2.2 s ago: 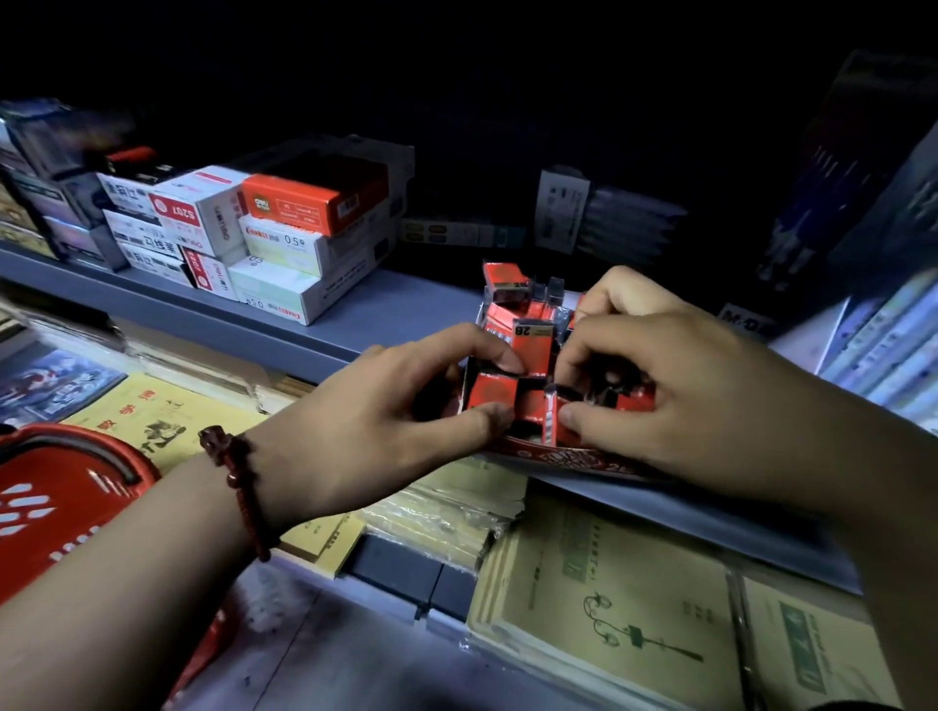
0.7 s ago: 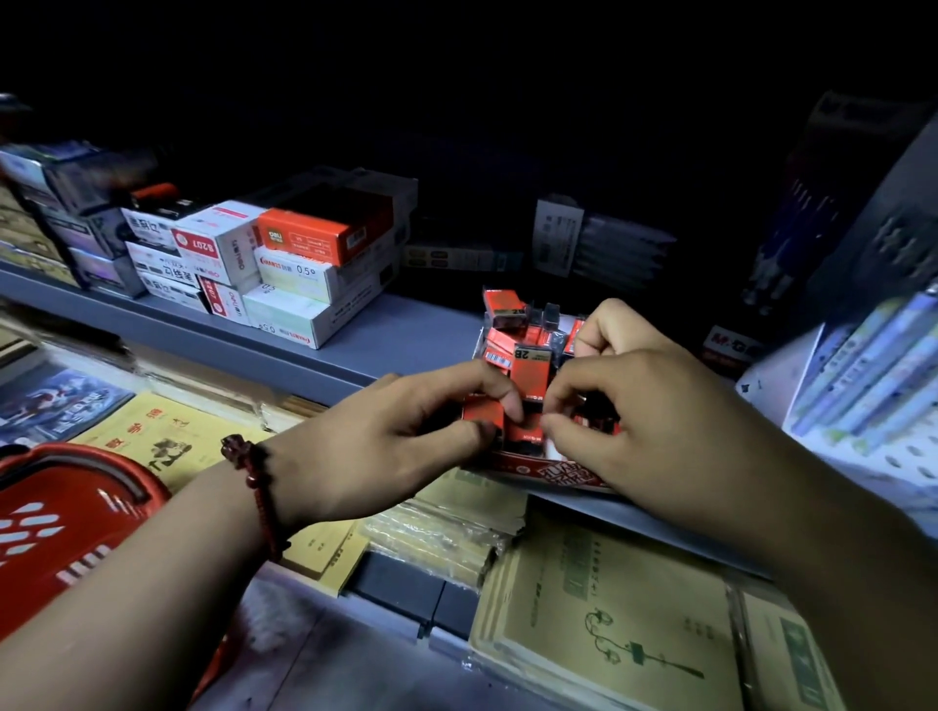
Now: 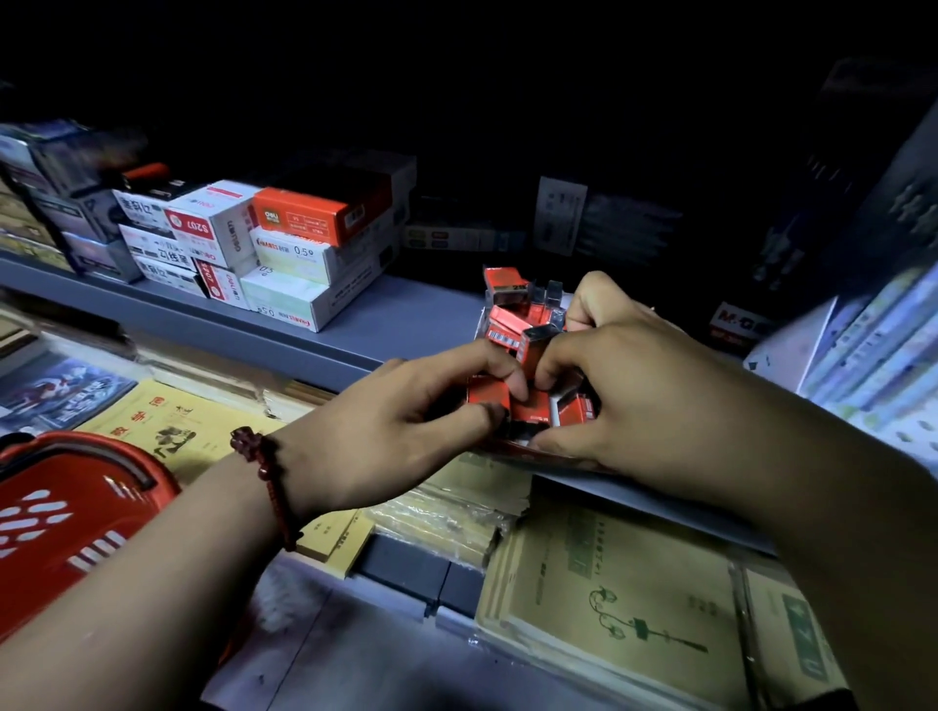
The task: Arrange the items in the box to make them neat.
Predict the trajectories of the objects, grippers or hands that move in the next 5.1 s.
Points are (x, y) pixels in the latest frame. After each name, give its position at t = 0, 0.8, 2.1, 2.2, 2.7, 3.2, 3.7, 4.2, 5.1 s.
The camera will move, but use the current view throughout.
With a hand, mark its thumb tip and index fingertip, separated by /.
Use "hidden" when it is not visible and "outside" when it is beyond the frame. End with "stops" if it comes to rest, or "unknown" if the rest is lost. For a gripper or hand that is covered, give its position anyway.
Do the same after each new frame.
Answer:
red-sleeved 2B eraser: (536, 349) (541, 385) (539, 363) (540, 359) (533, 325) (517, 332) (531, 363) (541, 384) (540, 407)
left hand: (502, 404)/(526, 391) (500, 395)/(526, 371) (529, 421)/(535, 425) (526, 423)/(543, 422) (513, 356)/(504, 324) (506, 374)/(514, 345) (504, 346)/(502, 321) (509, 373)/(516, 349) (524, 444)/(547, 400)
right hand: (515, 441)/(540, 396) (557, 343)/(602, 402) (552, 353)/(557, 344) (558, 347)/(563, 342) (557, 313)/(561, 306) (547, 326)/(550, 314) (540, 370)/(560, 360) (548, 379)/(556, 370) (578, 401)/(539, 385)

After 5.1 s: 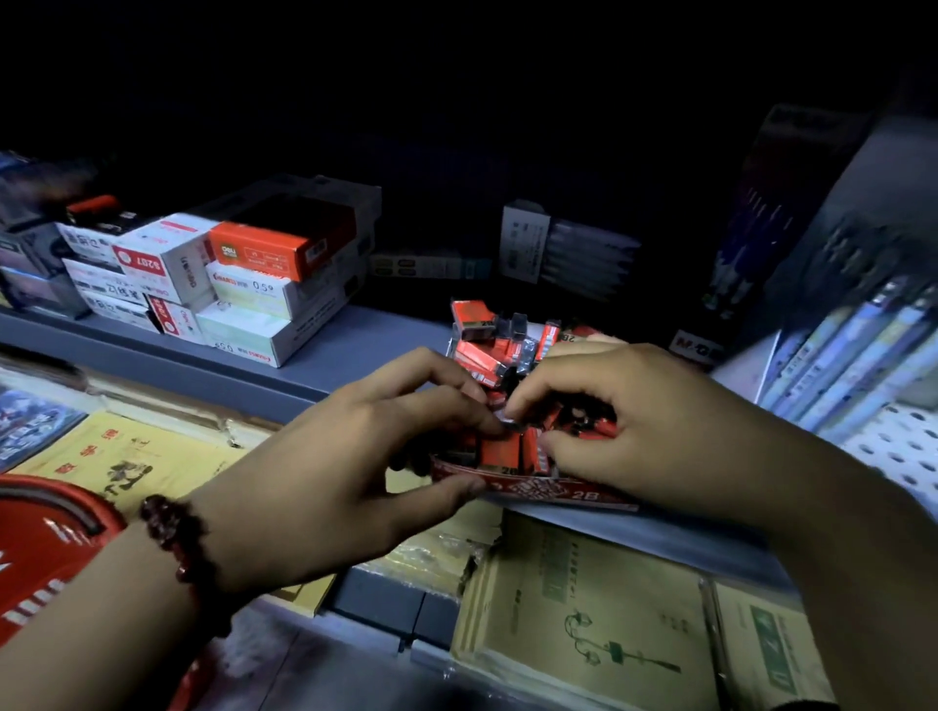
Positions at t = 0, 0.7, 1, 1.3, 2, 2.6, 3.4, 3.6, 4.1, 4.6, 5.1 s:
red-sleeved 2B eraser: (536, 452) (551, 472) (542, 454) (532, 407) (512, 383) (538, 408) (531, 392) (542, 402) (541, 414) (539, 438) (535, 460)
left hand: (487, 487)/(510, 440) (499, 494)/(503, 447) (499, 494)/(502, 449) (498, 485)/(504, 418) (507, 490)/(502, 386) (529, 498)/(522, 400) (523, 491)/(518, 401) (522, 492)/(514, 413) (517, 492)/(509, 409) (514, 489)/(509, 410) (503, 496)/(506, 408)
right hand: (542, 437)/(503, 422) (520, 446)/(544, 421) (532, 431)/(555, 409) (533, 384)/(540, 349) (497, 415)/(484, 348) (567, 373)/(561, 367) (563, 375)/(553, 367) (565, 378)/(553, 382) (561, 372)/(542, 383) (545, 388)/(528, 400) (540, 413)/(531, 455)

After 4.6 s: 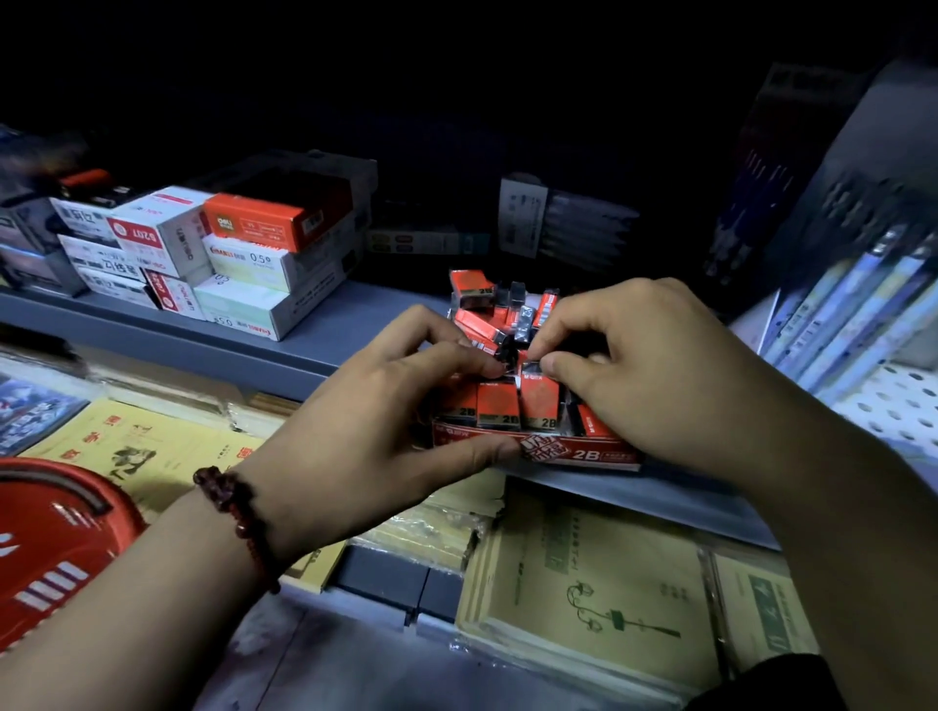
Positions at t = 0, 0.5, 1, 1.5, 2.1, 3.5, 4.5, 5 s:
red-sleeved 2B eraser: (457, 400) (456, 402) (453, 398) (460, 400) (440, 384) hidden hidden (479, 397)
red-sleeved 2B eraser: (498, 405) (498, 405) (498, 405) (502, 406) (481, 392) hidden hidden hidden
red-sleeved 2B eraser: (539, 397) (536, 418) (539, 421) hidden hidden hidden (521, 409) (525, 403)
red-sleeved 2B eraser: hidden hidden hidden hidden hidden (609, 329) (560, 328) (560, 328)
left hand: (516, 445)/(510, 373) (505, 454)/(506, 371) (493, 453)/(493, 367) (487, 440)/(483, 358) (469, 428)/(468, 355) (498, 361)/(530, 342) (489, 384)/(494, 375) (522, 413)/(509, 389)
right hand: (546, 351)/(529, 363) (541, 375)/(532, 416) (544, 379)/(517, 410) (521, 397)/(492, 379) (501, 377)/(471, 346) (608, 334)/(578, 299) (526, 378)/(525, 388) (569, 383)/(550, 401)

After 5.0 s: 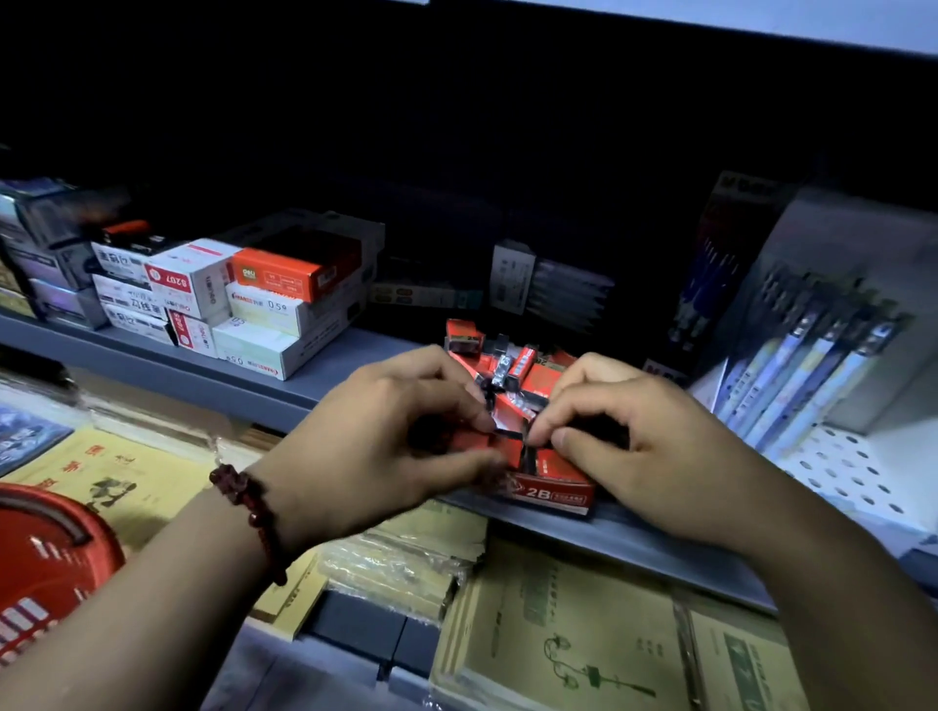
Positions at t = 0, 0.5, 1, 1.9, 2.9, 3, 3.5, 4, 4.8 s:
red-sleeved 2B eraser: (467, 441) (474, 441) (479, 440) (470, 439) (468, 438) (468, 439) (465, 437) (466, 436) (434, 427)
red-sleeved 2B eraser: (507, 449) (507, 451) (507, 454) (511, 424) (506, 444) (506, 445) (505, 443) (505, 443) (465, 438)
red-sleeved 2B eraser: hidden hidden hidden hidden (560, 439) (561, 439) (559, 434) (554, 423) (478, 408)
left hand: (505, 457)/(494, 435) (535, 465)/(525, 452) (474, 409)/(492, 416) (448, 407)/(491, 402) (505, 501)/(508, 410) (503, 502)/(504, 410) (488, 506)/(497, 418) (505, 515)/(499, 423) (469, 467)/(469, 379)
right hand: (547, 432)/(530, 448) (540, 453)/(540, 449) (548, 471)/(528, 452) (522, 400)/(534, 397) (565, 456)/(554, 425) (565, 456)/(557, 427) (551, 448)/(543, 428) (542, 431)/(531, 406) (474, 390)/(496, 378)

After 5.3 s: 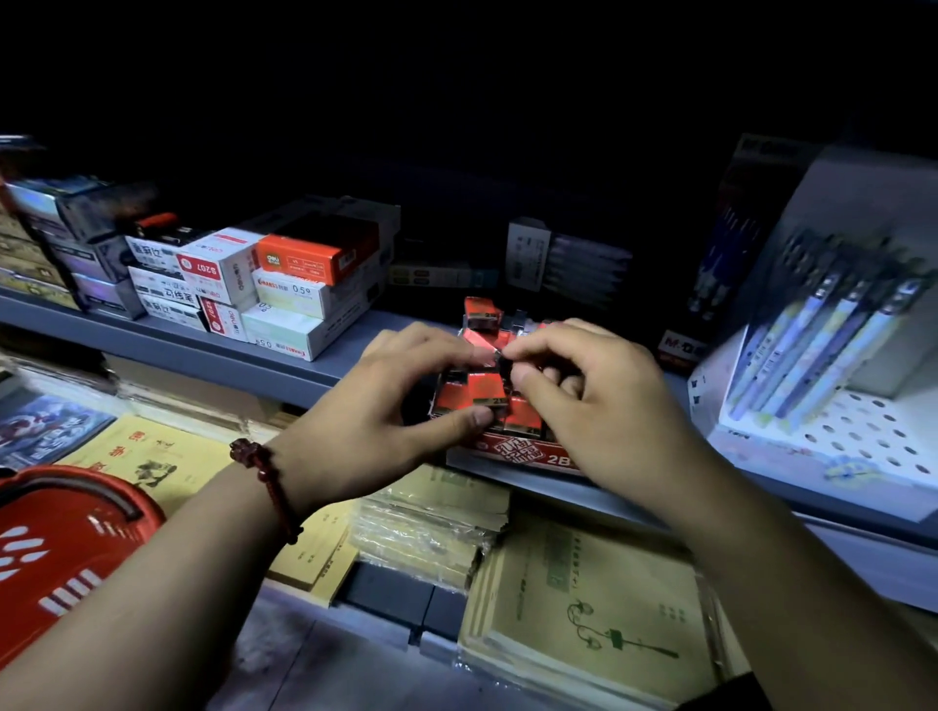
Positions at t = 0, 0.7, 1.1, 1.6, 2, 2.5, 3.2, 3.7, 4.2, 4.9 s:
red-sleeved 2B eraser: (453, 396) hidden hidden (482, 397) hidden hidden hidden hidden hidden hidden
red-sleeved 2B eraser: (487, 388) (526, 419) (527, 423) (537, 415) stops
red-sleeved 2B eraser: hidden (574, 440) (571, 434) (559, 378) (506, 398) (513, 408) (513, 405) (512, 406) (511, 400) (517, 406)
red-sleeved 2B eraser: (513, 378) (572, 415) (572, 415) (572, 415) (572, 415) (570, 413) (583, 418) (572, 428) (576, 385) (566, 419)
left hand: (488, 417)/(496, 351) (563, 471)/(557, 399) (561, 472)/(568, 405) (549, 453)/(544, 363) (545, 452)/(537, 348) (564, 469)/(546, 394) (567, 466)/(547, 394) (568, 469)/(548, 392) (554, 409)/(552, 370) (586, 459)/(553, 386)
right hand: (521, 367)/(503, 363) (595, 420)/(591, 444) (590, 427)/(590, 441) (579, 351)/(559, 351) (549, 360)/(546, 366) (548, 426)/(595, 431) (575, 386)/(626, 418) (570, 418)/(583, 433) (583, 366)/(589, 381) (564, 407)/(584, 399)

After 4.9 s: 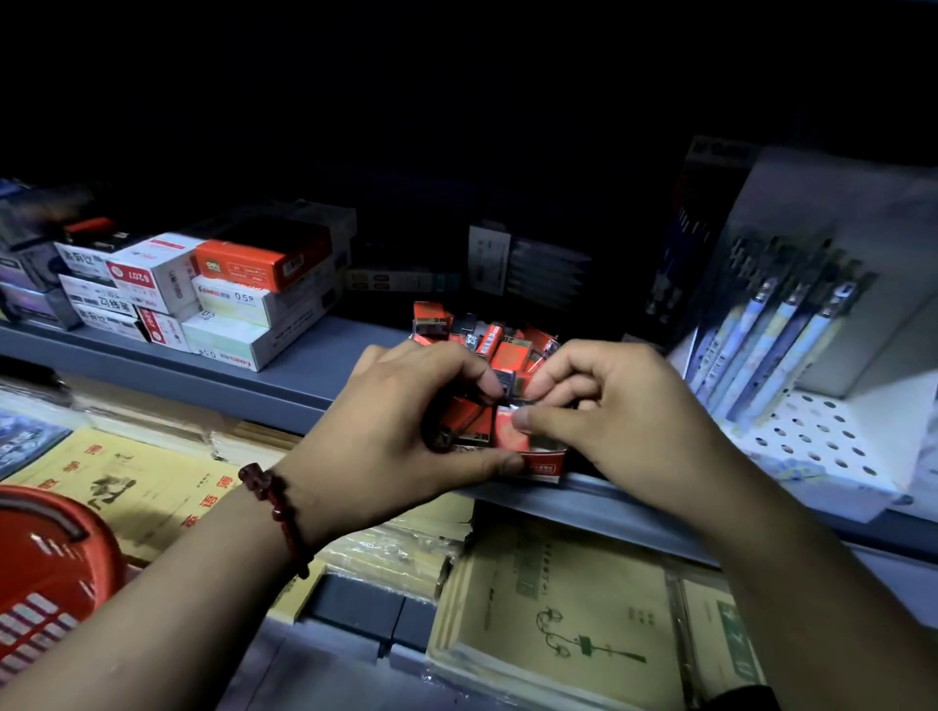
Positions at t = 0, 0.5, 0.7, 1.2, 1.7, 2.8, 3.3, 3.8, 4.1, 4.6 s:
red-sleeved 2B eraser: (459, 416) hidden hidden hidden hidden hidden (451, 414) (451, 414) (459, 409) (514, 388)
red-sleeved 2B eraser: hidden hidden hidden (532, 393) (541, 396) (540, 427) (538, 435) (533, 435) (531, 434) hidden
left hand: (526, 471)/(498, 395) (529, 481)/(511, 444) (531, 481)/(505, 446) (529, 474)/(510, 443) (520, 466)/(504, 433) (519, 470)/(509, 394) (461, 460)/(460, 371) (413, 439)/(428, 372) (429, 441)/(438, 375) (466, 425)/(478, 380)
right hand: (512, 415)/(532, 406) (542, 420)/(523, 421) (545, 428)/(541, 421) (525, 400)/(523, 393) (530, 388)/(530, 391) (548, 404)/(547, 418) (529, 408)/(573, 453) (496, 386)/(499, 394) (444, 431)/(454, 380) (513, 424)/(512, 362)

